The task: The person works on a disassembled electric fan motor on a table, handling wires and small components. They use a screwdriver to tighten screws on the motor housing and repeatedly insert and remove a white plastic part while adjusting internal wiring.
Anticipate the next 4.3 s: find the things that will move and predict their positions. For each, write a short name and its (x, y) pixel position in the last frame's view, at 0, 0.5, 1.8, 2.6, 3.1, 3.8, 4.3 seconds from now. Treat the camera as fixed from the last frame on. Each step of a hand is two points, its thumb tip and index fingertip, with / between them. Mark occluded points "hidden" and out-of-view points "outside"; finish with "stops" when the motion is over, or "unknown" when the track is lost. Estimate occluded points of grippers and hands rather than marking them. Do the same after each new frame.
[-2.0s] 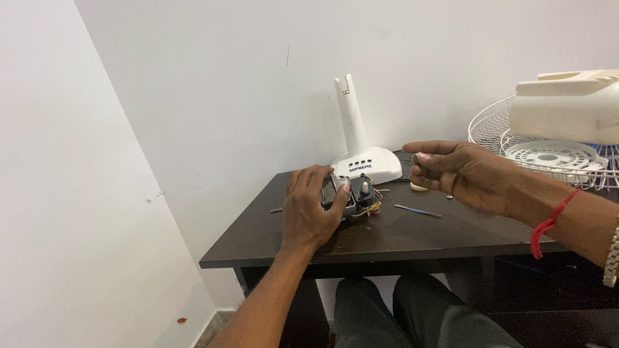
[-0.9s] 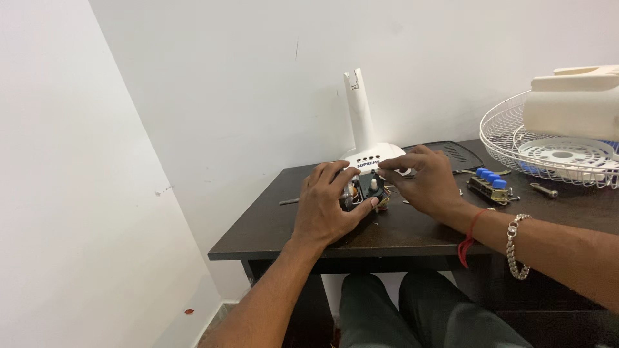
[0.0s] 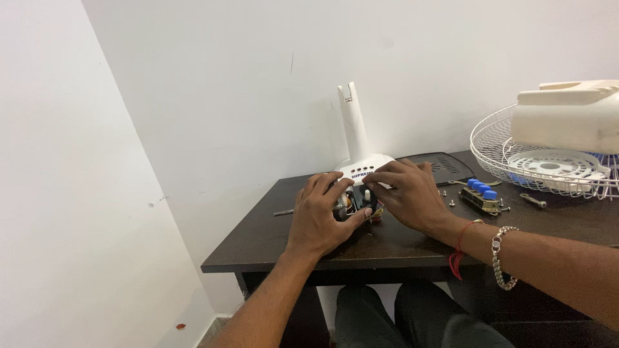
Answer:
right hand: (371, 189)/(368, 184) (368, 186)/(366, 188) (375, 178)/(375, 179) (372, 177)/(373, 179) (375, 174)/(377, 178) (374, 176)/(372, 173) (373, 184)/(368, 181)

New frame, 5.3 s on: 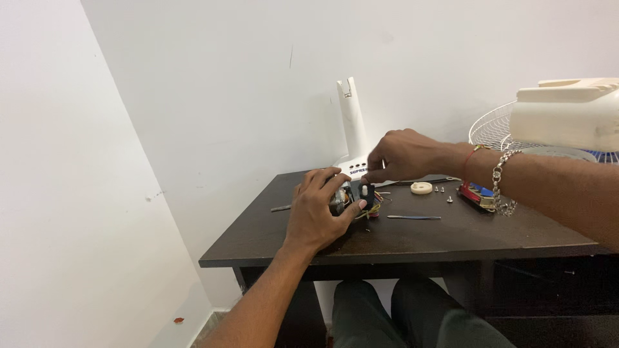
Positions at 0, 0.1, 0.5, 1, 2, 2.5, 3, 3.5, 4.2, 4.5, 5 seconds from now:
thin blue metal screwdriver: (415, 217) (415, 217) (415, 217) (415, 217) (388, 181) (381, 159) (374, 165) (373, 168) stops
right hand: (370, 182)/(374, 177) (371, 181)/(374, 176) (371, 182)/(370, 179) (413, 209)/(413, 208) (391, 184)/(382, 181) (382, 152)/(379, 158) (372, 157)/(374, 163) (371, 161)/(376, 167) (371, 170)/(372, 164) (369, 171)/(372, 170) (367, 169)/(370, 170)

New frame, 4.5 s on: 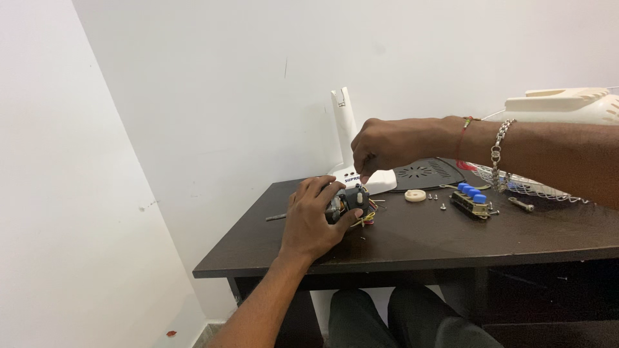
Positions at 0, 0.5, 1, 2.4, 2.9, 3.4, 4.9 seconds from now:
right hand: (364, 178)/(366, 177) (362, 175)/(364, 177) (371, 171)/(359, 179) (369, 176)/(351, 172) (362, 174)/(361, 176) (358, 176)/(354, 175) (358, 172)/(363, 167)

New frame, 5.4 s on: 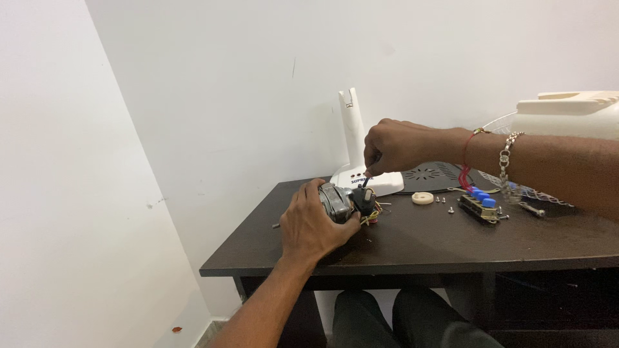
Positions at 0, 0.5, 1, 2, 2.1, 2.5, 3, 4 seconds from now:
thin blue metal screwdriver: (368, 177) (373, 184) (382, 190) (380, 193) (380, 193) (384, 193) (390, 193) (379, 196)
left hand: (358, 217)/(322, 184) (360, 222)/(331, 189) (360, 228)/(334, 191) stops
right hand: (369, 175)/(377, 169) (376, 185)/(384, 178) (384, 195)/(395, 197) (383, 198)/(396, 199) (382, 198)/(398, 202) (382, 186)/(387, 194) (385, 190)/(394, 195) (380, 195)/(388, 208)

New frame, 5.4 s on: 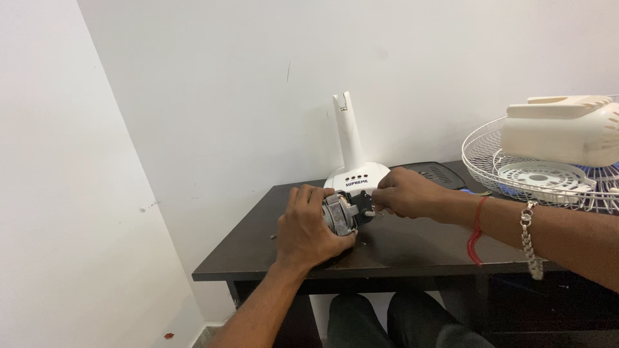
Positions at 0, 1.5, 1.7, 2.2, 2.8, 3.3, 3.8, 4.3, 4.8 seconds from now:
thin blue metal screwdriver: (374, 197) (385, 198) (388, 205) (404, 217) (423, 232) stops
left hand: (352, 233)/(329, 196) (352, 233)/(330, 195) (350, 232)/(329, 195) (349, 223)/(324, 186) (348, 223)/(324, 185) (350, 225)/(323, 185) (348, 225)/(322, 184) (350, 221)/(323, 186) (357, 230)/(336, 187)
right hand: (377, 198)/(384, 213) (375, 192)/(375, 202) (379, 195)/(380, 209) (414, 220)/(419, 219) (372, 228)/(365, 184) (364, 225)/(351, 193) (360, 225)/(353, 160) (364, 221)/(366, 168) (379, 211)/(372, 193)

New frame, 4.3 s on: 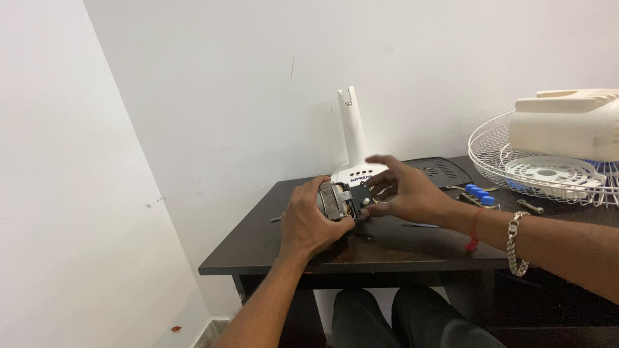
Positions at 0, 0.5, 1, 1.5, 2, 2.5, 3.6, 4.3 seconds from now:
metal fan motor with black gearbox and wires: (339, 201) (344, 205) (324, 183) (320, 185) (343, 204) (341, 204) stops
left hand: (353, 217)/(326, 182) (360, 226)/(339, 183) (336, 192)/(302, 174) (340, 195)/(297, 178) (360, 232)/(329, 196) (353, 236)/(327, 181) (345, 226)/(311, 178) (339, 232)/(325, 188)
right hand: (367, 217)/(369, 165) (382, 208)/(375, 190) (357, 191)/(350, 163) (368, 157)/(369, 171) (362, 176)/(371, 188) (363, 189)/(367, 191) (369, 213)/(362, 176) (369, 205)/(359, 185)

